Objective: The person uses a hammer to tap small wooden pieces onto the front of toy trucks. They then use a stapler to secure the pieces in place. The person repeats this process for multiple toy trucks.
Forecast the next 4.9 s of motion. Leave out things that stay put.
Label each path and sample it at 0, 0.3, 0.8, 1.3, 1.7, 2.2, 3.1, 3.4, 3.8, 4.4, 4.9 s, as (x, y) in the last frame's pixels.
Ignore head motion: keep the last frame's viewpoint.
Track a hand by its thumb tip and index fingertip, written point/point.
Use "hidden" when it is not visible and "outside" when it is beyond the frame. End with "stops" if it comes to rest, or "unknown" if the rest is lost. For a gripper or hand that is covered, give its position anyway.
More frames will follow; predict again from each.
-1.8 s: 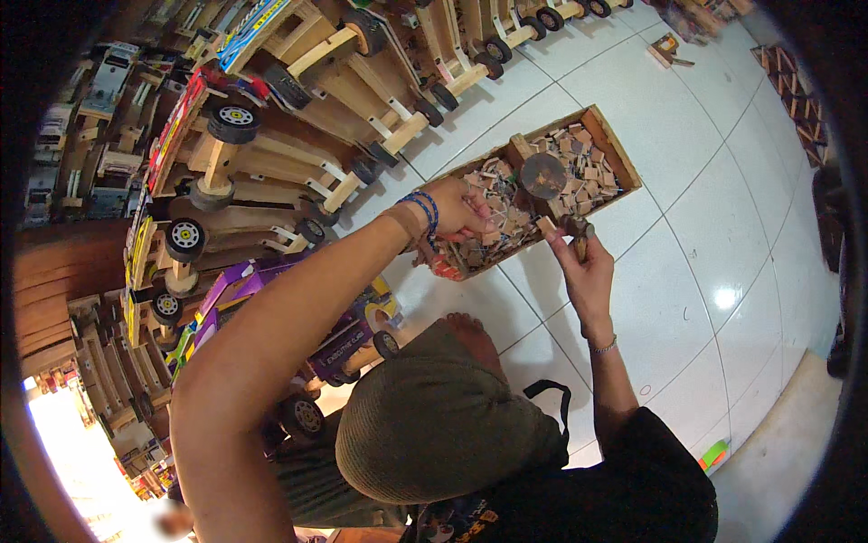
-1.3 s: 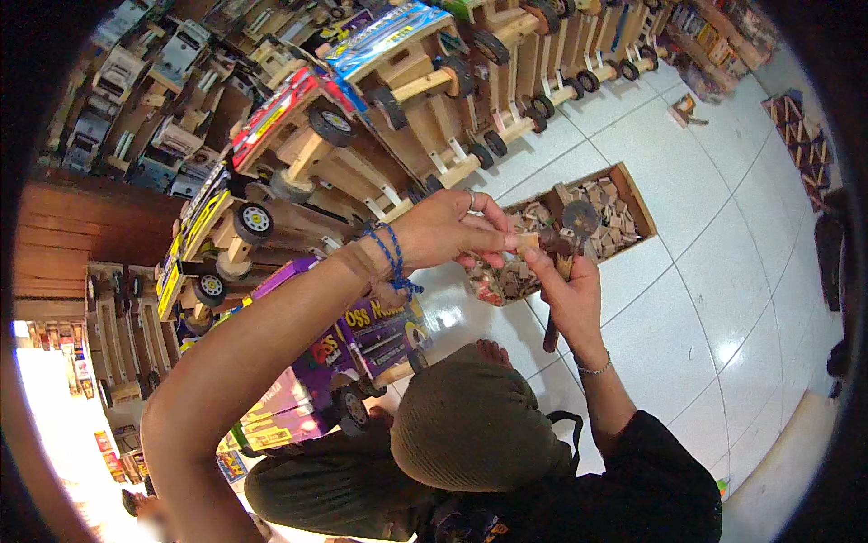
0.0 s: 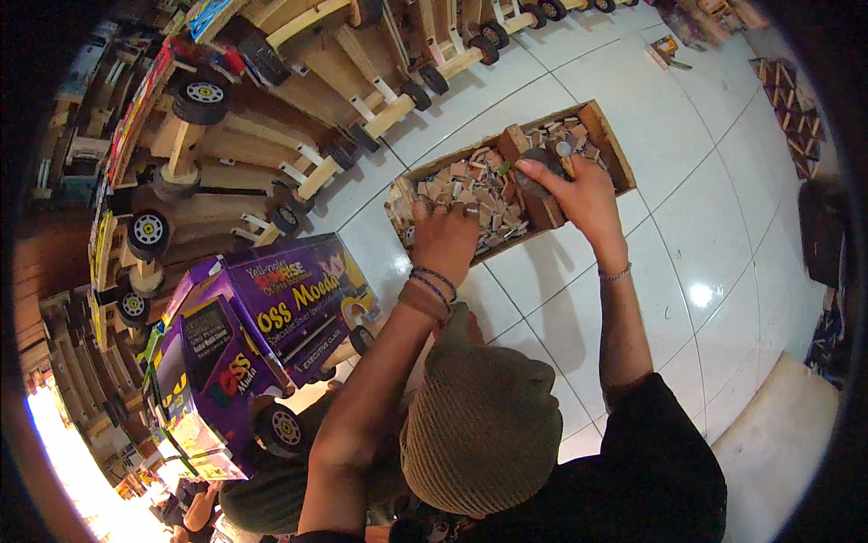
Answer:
wooden-handled hammer: (567, 166) (570, 162) (588, 156) (547, 181) (473, 152) (394, 209) (306, 365) (293, 369) (292, 364) (317, 361) (316, 363)
small wooden piece: hidden hidden hidden hidden (206, 381) (215, 374) hidden hidden hidden (222, 361) (223, 371)
left hand: (466, 228)/(469, 222) (467, 231)/(473, 224) (371, 458)/(351, 430) (161, 405)/(180, 373) (190, 389)/(213, 354) (201, 383)/(217, 347) (204, 360)/(215, 331) (207, 356)/(216, 321) (209, 360)/(214, 325) (209, 359)/(214, 331) (207, 370)/(215, 338)
right hand: (524, 167)/(559, 185) (526, 163)/(553, 179) (554, 150)/(579, 128) (594, 42)/(559, 9) (425, 220)/(440, 140) (369, 348)/(365, 249) (352, 460)/(262, 410) (334, 455)/(232, 414) (334, 454)/(234, 412) (359, 454)/(260, 416) (362, 459)/(253, 428)

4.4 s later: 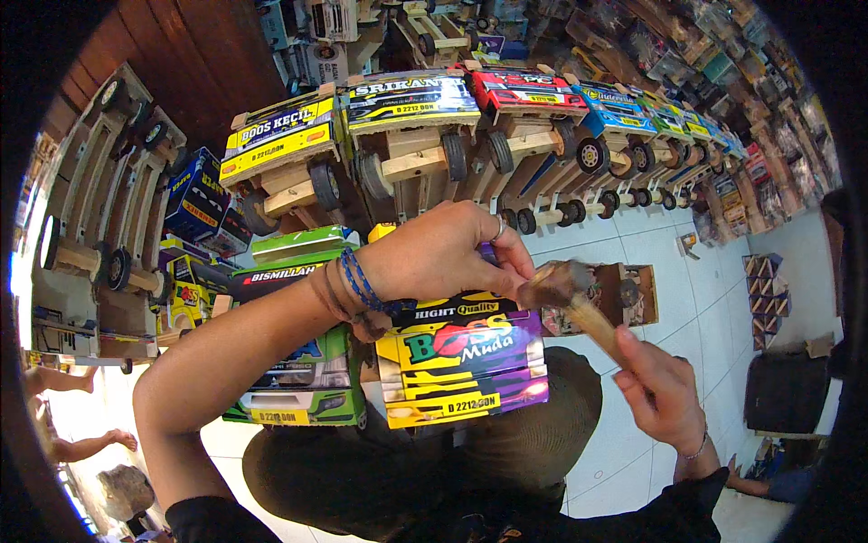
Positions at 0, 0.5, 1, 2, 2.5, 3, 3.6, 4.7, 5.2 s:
wooden-handled hammer: (594, 323) (615, 317) (612, 322) (579, 325) (584, 317) (570, 329) (570, 329) hidden hidden
metal and yellow staple gun: (689, 244) (689, 244) (689, 244) (689, 244) (689, 244) (689, 244) (688, 240) (721, 265) (282, 177)
left hand: (514, 289)/(522, 273) (518, 295)/(520, 278) (512, 293)/(519, 278) (510, 290)/(518, 277) (501, 302)/(508, 277) (460, 268)/(456, 268) (410, 268)/(385, 270) (180, 358)/(197, 333) (189, 340)/(216, 298)
right hand: (613, 382)/(606, 329) (621, 380)/(620, 328) (620, 379)/(625, 325) (625, 373)/(618, 320) (589, 331)/(602, 311) (659, 279)/(661, 280) (670, 265)/(683, 254) (720, 249)/(714, 238) (467, 149)/(472, 176)

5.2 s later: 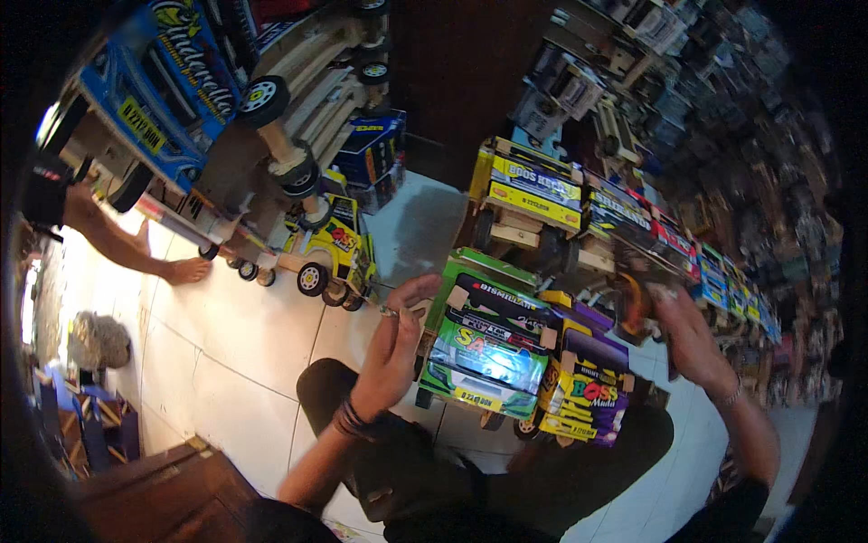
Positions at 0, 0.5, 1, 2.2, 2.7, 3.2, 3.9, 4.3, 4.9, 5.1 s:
metal and yellow staple gun: (637, 301) (567, 321) (561, 341) (557, 358) (552, 339) (485, 246) (673, 349) (638, 340) (661, 339) (655, 334)
left hand: (414, 308)/(432, 279) (475, 351)/(449, 294) (473, 357)/(456, 297) (473, 367)/(459, 309) (468, 355)/(454, 302) (496, 311)/(480, 259) (489, 395)/(459, 354) (481, 369)/(435, 343) (506, 371)/(448, 353) (500, 368)/(458, 340)
right hand: (661, 302)/(642, 306) (558, 277)/(557, 334) (548, 312)/(552, 330) (559, 343)/(559, 348) (560, 293)/(544, 339) (577, 220)/(499, 243) (509, 435)/(557, 334) (506, 429)/(548, 333) stops

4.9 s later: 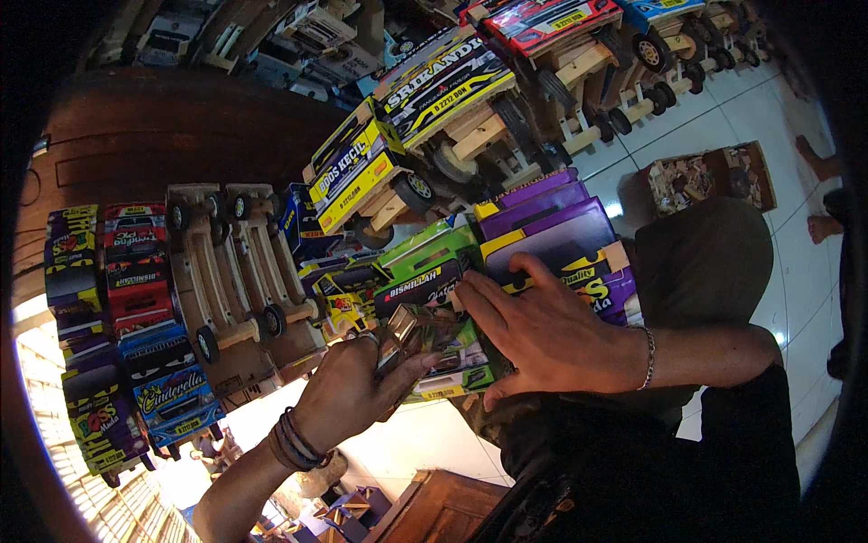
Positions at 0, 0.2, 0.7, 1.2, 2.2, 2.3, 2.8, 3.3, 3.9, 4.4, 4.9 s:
metal and yellow staple gun: (407, 339) (406, 336) (413, 336) (423, 331) (562, 316) (552, 306) (547, 313) (553, 311) (562, 311) (545, 362) (469, 364)
left hand: (433, 364)/(391, 374) (431, 361)/(394, 357) (434, 361)/(399, 360) (432, 365)/(404, 350) (562, 352)/(529, 307) (569, 345)/(535, 303) (576, 351)/(523, 338) (598, 341)/(537, 360) (597, 330)/(535, 351) (568, 398)/(516, 369) (499, 388)/(456, 384)
right hand: (490, 397)/(471, 286) (488, 396)/(470, 286) (490, 394)/(476, 289) (499, 378)/(472, 270) (599, 372)/(610, 228) (595, 375)/(605, 233) (591, 373)/(598, 236) (594, 371)/(599, 236) (592, 372)/(600, 237) (606, 383)/(606, 235) (554, 388)/(489, 271)

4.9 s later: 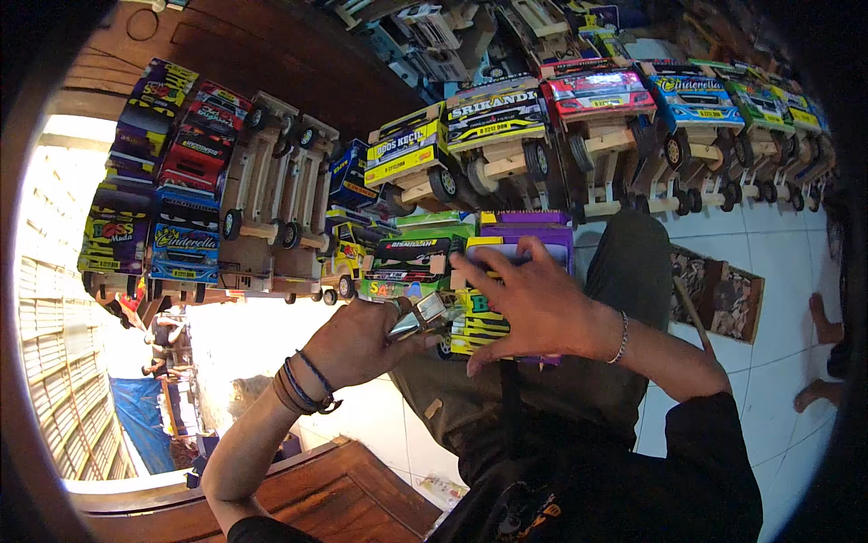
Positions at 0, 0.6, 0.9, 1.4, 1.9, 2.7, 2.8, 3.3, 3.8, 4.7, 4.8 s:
metal and yellow staple gun: (422, 316) (422, 309) (427, 302) (430, 296) (421, 298) (415, 291) (414, 291) (412, 297) (410, 301) (359, 242) (349, 203)
left hand: (434, 342)/(406, 330) (422, 336)/(394, 310) (425, 327)/(391, 300) (424, 324)/(393, 285) (411, 315)/(393, 272) (413, 311)/(382, 275) (413, 312)/(405, 263) (413, 320)/(399, 269) (421, 326)/(400, 283) (363, 263)/(343, 251) (357, 225)/(337, 213)
right hand: (477, 370)/(468, 260) (472, 368)/(463, 275) (473, 368)/(465, 275) (473, 368)/(465, 276) (467, 362)/(465, 271) (466, 358)/(469, 272) (466, 360)/(468, 273) (470, 365)/(464, 278) (471, 365)/(464, 275) (471, 361)/(474, 251) (454, 308)/(462, 231)

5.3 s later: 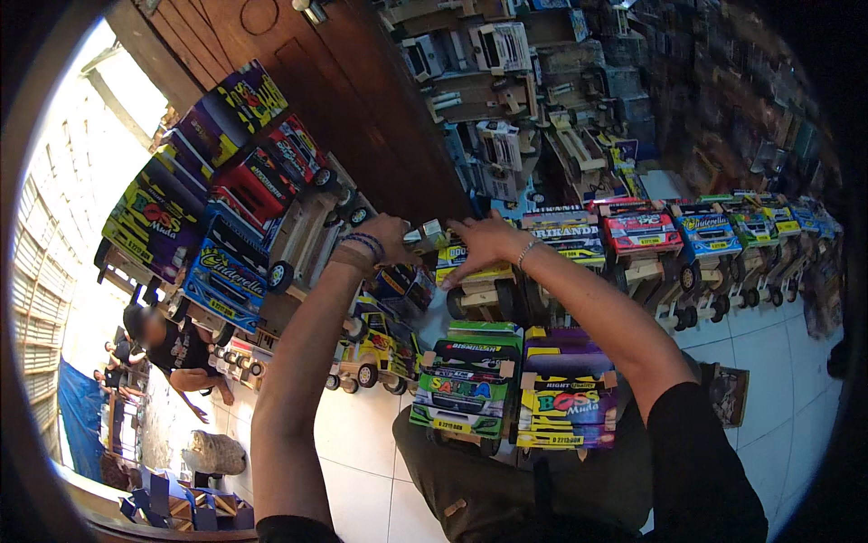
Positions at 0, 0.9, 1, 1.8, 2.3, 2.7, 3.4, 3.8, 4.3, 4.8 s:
metal and yellow staple gun: (423, 236) (422, 232) (422, 230) (427, 231) (429, 229) (430, 229) (449, 241) (458, 238) (447, 248) (452, 253)
left hand: (417, 263)/(397, 241) (403, 255)/(400, 225) (404, 256)/(400, 228) (421, 258)/(402, 232) (429, 256)/(402, 230) (431, 256)/(404, 232) (456, 259)/(418, 240) (474, 259)/(436, 250) (463, 263)/(429, 254) (483, 259)/(432, 261)
right hand: (452, 290)/(454, 221) (444, 294)/(450, 231) (444, 294)/(451, 232) (446, 299)/(457, 239) (445, 299)/(458, 238) (448, 298)/(462, 235) (506, 274)/(505, 220) (497, 292)/(501, 229) stops

